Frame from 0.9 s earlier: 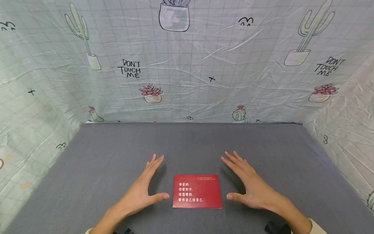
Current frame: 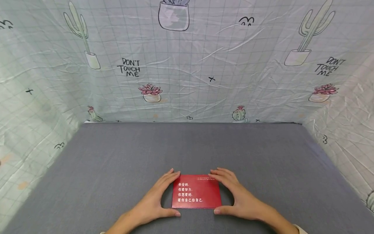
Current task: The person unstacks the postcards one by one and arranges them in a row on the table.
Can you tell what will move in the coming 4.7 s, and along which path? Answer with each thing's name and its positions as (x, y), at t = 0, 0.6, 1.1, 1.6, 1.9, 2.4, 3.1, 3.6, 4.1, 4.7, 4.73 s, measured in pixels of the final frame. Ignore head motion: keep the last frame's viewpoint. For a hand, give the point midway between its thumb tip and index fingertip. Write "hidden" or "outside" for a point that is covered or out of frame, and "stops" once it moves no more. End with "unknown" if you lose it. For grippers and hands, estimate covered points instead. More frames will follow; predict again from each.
red postcard with four lines of white text: (197, 191) (197, 192) (197, 191) (197, 191) (196, 190) (192, 182) (170, 161) (156, 149) (146, 140) (137, 140) (137, 140)
right hand: (211, 193) (208, 196) (207, 195) (208, 196) (208, 195) (205, 187) (187, 165) (173, 153) (161, 142) (150, 140) (150, 140)

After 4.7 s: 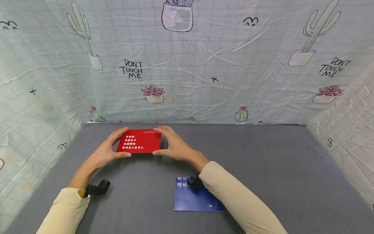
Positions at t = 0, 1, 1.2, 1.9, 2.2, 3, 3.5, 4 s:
red postcard with four lines of white text: (140, 141) (135, 144) stops
left hand: (128, 141) (123, 144) (122, 145) (123, 147) (123, 148) (122, 147) (130, 139) (150, 157)
right hand: (152, 141) (146, 144) (145, 145) (145, 146) (145, 147) (145, 146) (154, 143) (167, 164)

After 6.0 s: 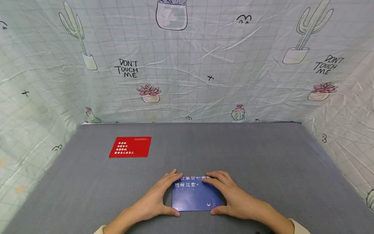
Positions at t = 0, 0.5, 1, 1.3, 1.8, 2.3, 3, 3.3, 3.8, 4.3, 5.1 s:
blue postcard with white text: (197, 193) (197, 193) (197, 191) (197, 188) (188, 171) (179, 153) (173, 146) (172, 146) (170, 146) stops
left hand: (180, 195) (180, 195) (181, 195) (180, 189) (171, 173) (161, 154) (158, 146) (156, 146) (154, 146) (153, 147) unknown
right hand: (205, 197) (205, 195) (205, 194) (205, 190) (201, 176) (191, 157) (184, 148) (182, 147) (179, 147) stops

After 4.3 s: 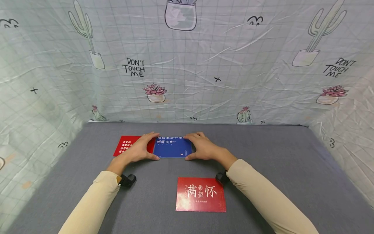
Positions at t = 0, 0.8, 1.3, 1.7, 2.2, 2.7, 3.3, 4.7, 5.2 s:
right hand: (183, 148) (184, 148) (184, 148) (184, 148) (187, 146) (200, 156) (209, 178) (215, 197) (215, 196)

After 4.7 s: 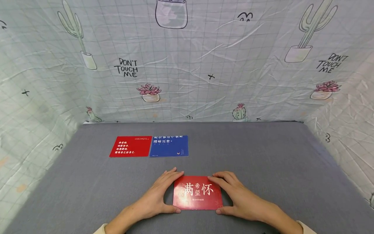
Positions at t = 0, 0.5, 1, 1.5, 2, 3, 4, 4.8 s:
red postcard with large white characters: (198, 192) (198, 192) (199, 187) (204, 173) (210, 162) (210, 152) (210, 150) (209, 148)
left hand: (181, 193) (183, 194) (184, 188) (189, 174) (194, 164) (197, 154) (196, 151) unknown
right hand: (211, 195) (211, 194) (213, 189) (219, 176) (224, 167) (222, 156) (222, 154) (221, 152)

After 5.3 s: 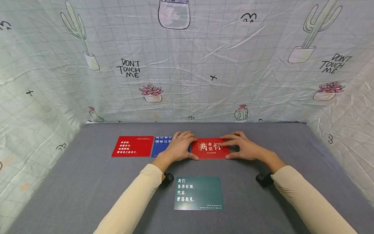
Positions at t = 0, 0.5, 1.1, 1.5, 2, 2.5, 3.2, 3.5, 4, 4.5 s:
right hand: (222, 152) (222, 151) (222, 151) (223, 150) (222, 152) (222, 151) (223, 170) (219, 183) (213, 193) (211, 194)

